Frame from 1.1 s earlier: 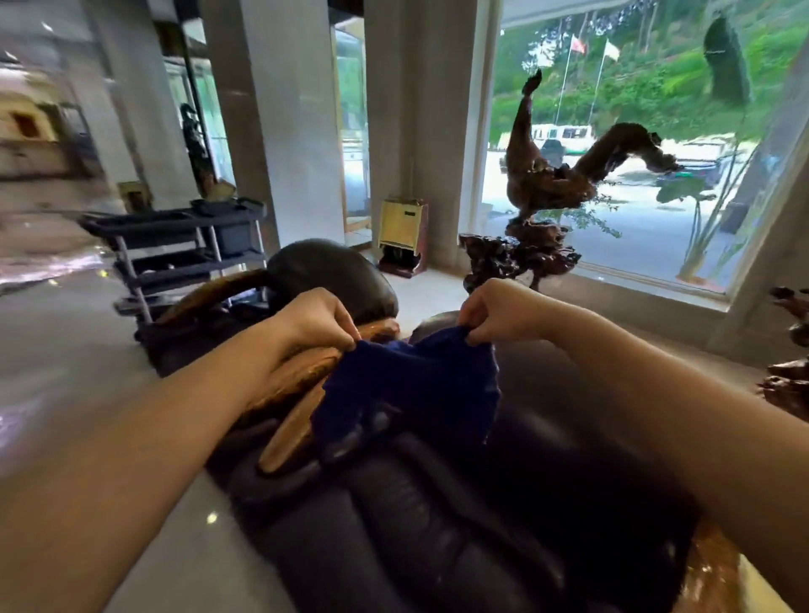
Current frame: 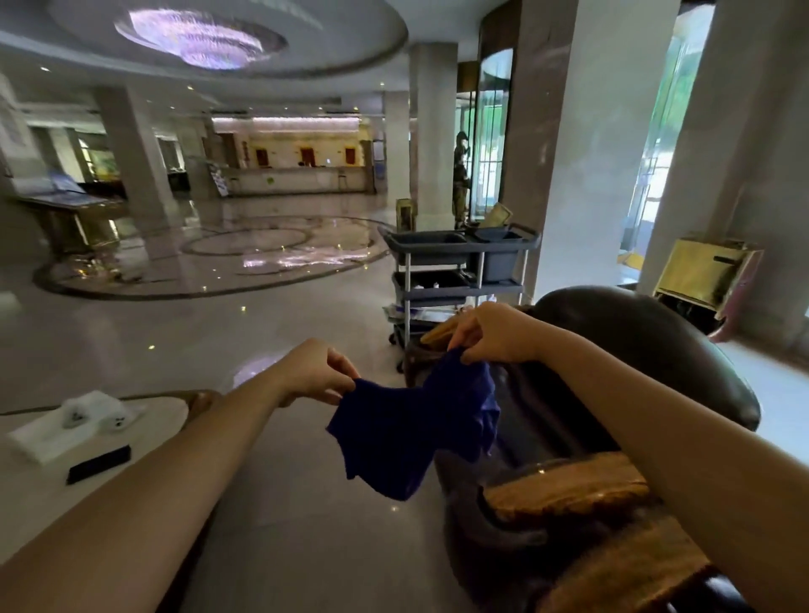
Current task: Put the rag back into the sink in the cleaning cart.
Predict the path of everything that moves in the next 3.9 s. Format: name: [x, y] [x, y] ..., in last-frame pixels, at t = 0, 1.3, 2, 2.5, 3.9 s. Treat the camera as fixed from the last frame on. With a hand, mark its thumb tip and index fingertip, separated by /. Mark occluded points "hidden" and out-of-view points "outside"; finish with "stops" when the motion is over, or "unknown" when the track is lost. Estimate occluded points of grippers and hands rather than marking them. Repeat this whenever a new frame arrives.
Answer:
dark blue rag: [415, 421] [327, 251] [344, 223] [365, 217] [412, 239]
left hand: [352, 388]/[358, 384] [307, 238]/[309, 236] [336, 210]/[337, 210] [359, 203]/[360, 202] [417, 232]/[417, 232]
right hand: [462, 359]/[448, 355] [350, 233]/[343, 231] [364, 213]/[361, 211] [381, 204]/[378, 203] [422, 237]/[424, 237]

